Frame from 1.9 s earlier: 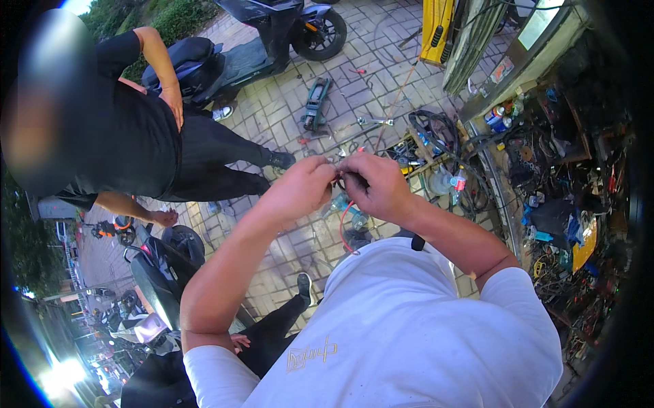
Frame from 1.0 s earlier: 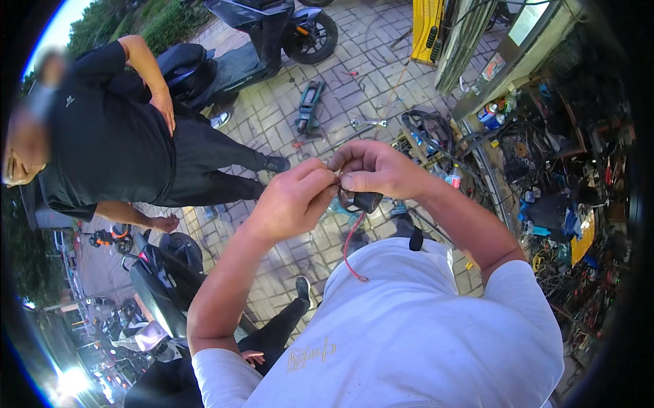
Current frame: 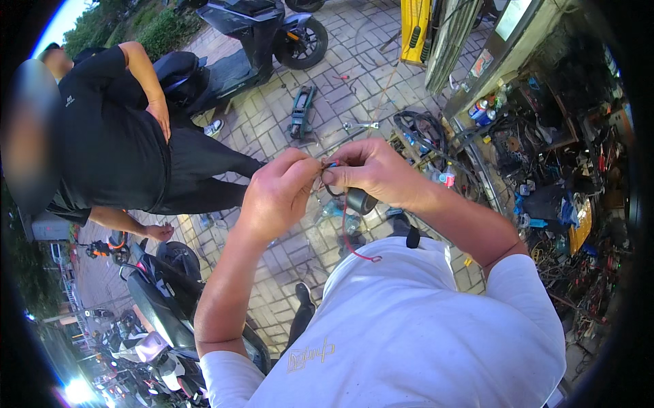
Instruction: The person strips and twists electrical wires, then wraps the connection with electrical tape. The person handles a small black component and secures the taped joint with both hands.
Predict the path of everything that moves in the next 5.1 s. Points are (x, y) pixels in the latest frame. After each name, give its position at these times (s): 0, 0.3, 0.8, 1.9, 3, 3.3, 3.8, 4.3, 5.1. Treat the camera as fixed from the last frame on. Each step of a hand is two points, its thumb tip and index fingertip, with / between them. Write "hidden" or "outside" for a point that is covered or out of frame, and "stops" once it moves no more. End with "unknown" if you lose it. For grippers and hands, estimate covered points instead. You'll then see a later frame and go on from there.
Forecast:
red and black spliced wire: (340, 196) (338, 192) (340, 180) (347, 177) (345, 197) (349, 206) (353, 199) (369, 199) (415, 200)
left hand: (314, 174)/(317, 168) (317, 174)/(321, 169) (315, 177)/(320, 167) (331, 180)/(331, 174) (335, 193)/(337, 204) (332, 219)/(336, 199) (338, 212)/(333, 189) (368, 195)/(358, 208) (414, 207)/(407, 210)
right hand: (328, 178)/(324, 177) (341, 181)/(338, 175) (339, 180)/(328, 184) (351, 191)/(348, 183) (357, 207)/(356, 198) (353, 220)/(353, 209) (362, 208)/(360, 200) (378, 209)/(377, 198) (422, 207)/(422, 198)

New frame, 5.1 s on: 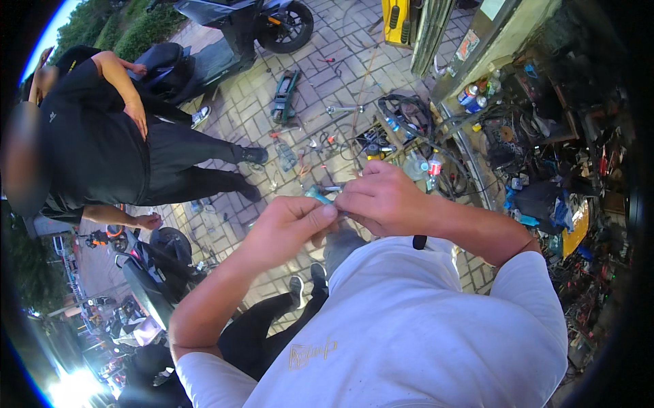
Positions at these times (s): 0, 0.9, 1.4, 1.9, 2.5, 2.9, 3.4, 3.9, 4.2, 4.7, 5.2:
black electrical tape roll: hidden hidden hidden (404, 206) (397, 199) (395, 187) (378, 204) (354, 215) (351, 228) stops
red and black spliced wire: (338, 210) (366, 188) (368, 195) (367, 193) (368, 187) (353, 193) (342, 188) (303, 203) (312, 213) stops
left hand: (333, 219)/(328, 220) (365, 196)/(362, 176) (362, 203)/(361, 189) (363, 206)/(363, 194) (367, 195)/(364, 202) (349, 202)/(356, 204) (371, 220)/(348, 193) (322, 230)/(307, 208) (347, 241)/(322, 211) (347, 247)/(322, 212) (343, 243)/(323, 214)
right hand: (349, 218)/(345, 209) (381, 193)/(381, 182) (379, 210)/(381, 192) (380, 186)/(384, 195) (373, 181)/(376, 186) (371, 159)/(369, 174) (384, 170)/(366, 165) (381, 221)/(353, 206) (369, 250)/(352, 235) (367, 256)/(357, 237) (363, 256)/(355, 237)

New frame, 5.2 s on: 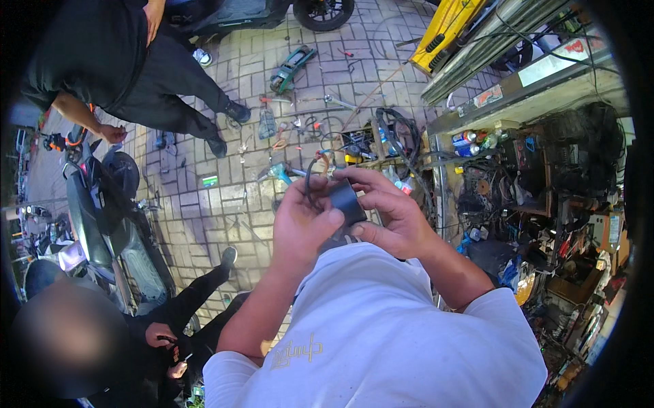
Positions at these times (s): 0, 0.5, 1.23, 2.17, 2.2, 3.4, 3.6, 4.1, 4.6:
black electrical tape roll: (344, 203) (350, 219) (357, 198) (363, 188) (368, 194) (328, 203) (333, 207) (330, 210) (333, 186)
red and black spliced wire: (317, 168) (330, 178) (329, 189) (259, 191) (260, 186) (329, 189) (331, 192) (330, 189) (266, 182)
left hand: (339, 215)/(321, 179) (334, 203)/(336, 185) (333, 214)/(330, 199) (345, 202)/(337, 186) (344, 201)/(336, 187) (312, 213)/(303, 178) (313, 211)/(310, 188) (309, 199)/(312, 187) (325, 207)/(311, 203)
right hand: (354, 236)/(351, 214) (367, 228)/(353, 198) (358, 225)/(356, 195) (368, 201)/(371, 187) (366, 202)/(371, 190) (340, 217)/(319, 192) (343, 223)/(322, 201) (346, 223)/(323, 209) (365, 199)/(349, 188)

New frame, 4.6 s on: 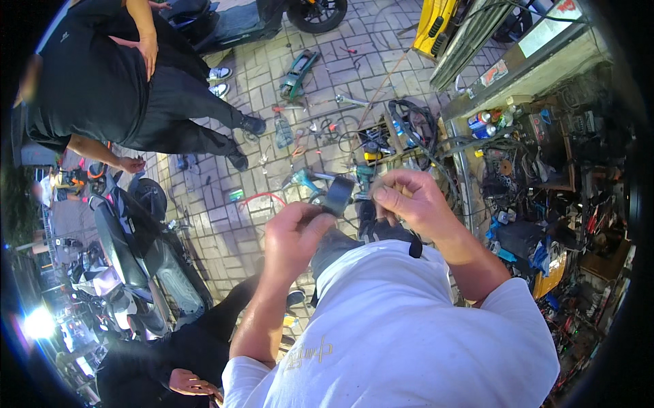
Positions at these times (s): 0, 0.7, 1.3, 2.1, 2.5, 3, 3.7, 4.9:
black electrical tape roll: (338, 195) (336, 225) (317, 186) (357, 206) (328, 187) (328, 168) (320, 174) (333, 202)
red and black spliced wire: (274, 199) (328, 203) (334, 205) (335, 189) (285, 175) (326, 192) (340, 191) (331, 179)
left hand: (332, 217)/(319, 213) (319, 207)/(317, 203) (323, 206)/(310, 217) (338, 215)/(327, 201) (327, 208)/(316, 193) (317, 176)/(314, 193) (333, 197)/(320, 198) (330, 188)/(316, 185)
right hand: (367, 205)/(355, 194) (342, 203)/(334, 194) (347, 217)/(344, 195) (351, 176)/(343, 177) (337, 181)/(334, 181) (337, 188)/(336, 177) (342, 179)/(339, 178) (344, 178)/(343, 172)

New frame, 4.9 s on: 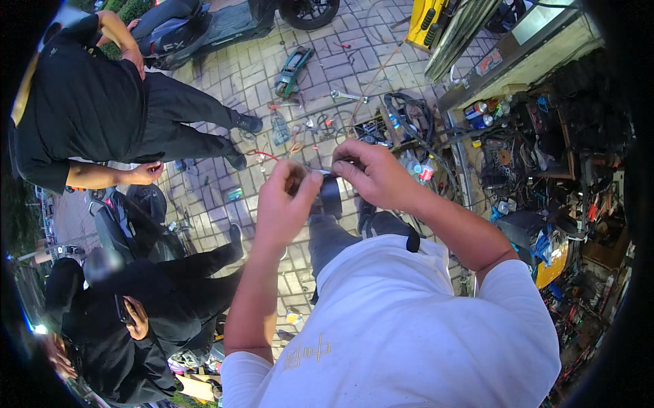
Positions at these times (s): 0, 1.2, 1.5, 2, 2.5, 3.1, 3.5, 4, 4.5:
black electrical tape roll: (328, 195) (325, 195) (294, 181) (309, 175) (341, 191) (312, 162) (316, 177) (326, 204) (310, 170)
red and black spliced wire: (325, 172) (338, 176) (324, 178) (337, 173) (328, 171) (323, 186) (262, 165) (313, 179) (326, 185)
left hand: (324, 181)/(310, 179) (349, 214)/(314, 170) (298, 170)/(301, 175) (325, 195)/(309, 184) (323, 182)/(313, 188) (315, 185)/(307, 198) (326, 199)/(312, 218) (313, 193)/(306, 201) (318, 193)/(307, 194)
right hand: (337, 170)/(337, 165) (338, 161)/(338, 161) (335, 174)/(333, 163) (341, 157)/(335, 159) (340, 157)/(338, 152) (336, 180)/(330, 174) (345, 191)/(333, 185) (333, 177)/(329, 170) (330, 177)/(328, 175)

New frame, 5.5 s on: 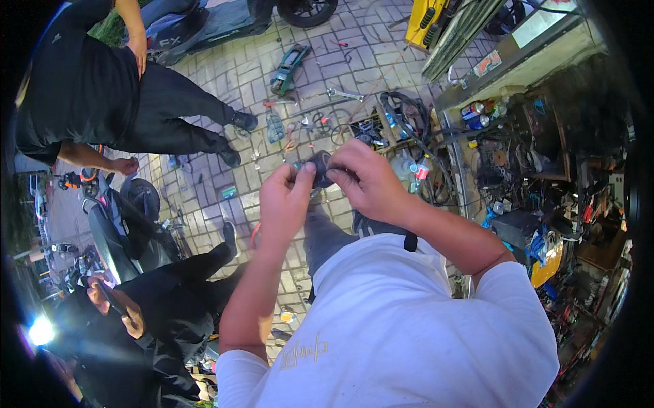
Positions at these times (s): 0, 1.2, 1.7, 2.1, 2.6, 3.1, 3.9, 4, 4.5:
black electrical tape roll: (320, 169) (341, 186) (322, 255) (378, 157) (342, 165) (348, 164) (366, 165) (368, 165) (382, 166)
red and black spliced wire: (319, 182) (330, 200) (310, 161) (312, 184) (323, 201) (320, 178) (372, 150) (385, 137) (344, 200)
left hand: (313, 168)/(305, 187) (324, 179)/(327, 181) (282, 147)/(292, 151) (293, 163)/(307, 169) (304, 172)/(319, 192) (305, 172)/(318, 180) (323, 201)/(334, 181) (325, 208)/(342, 189) (306, 186)/(302, 139)
right hand: (333, 176)/(332, 165) (337, 206)/(338, 179) (329, 250)/(324, 228) (370, 164)/(355, 153) (319, 178)/(314, 170) (327, 177)/(317, 166) (372, 83)/(363, 85) (384, 70)/(376, 74) (351, 178)/(354, 176)

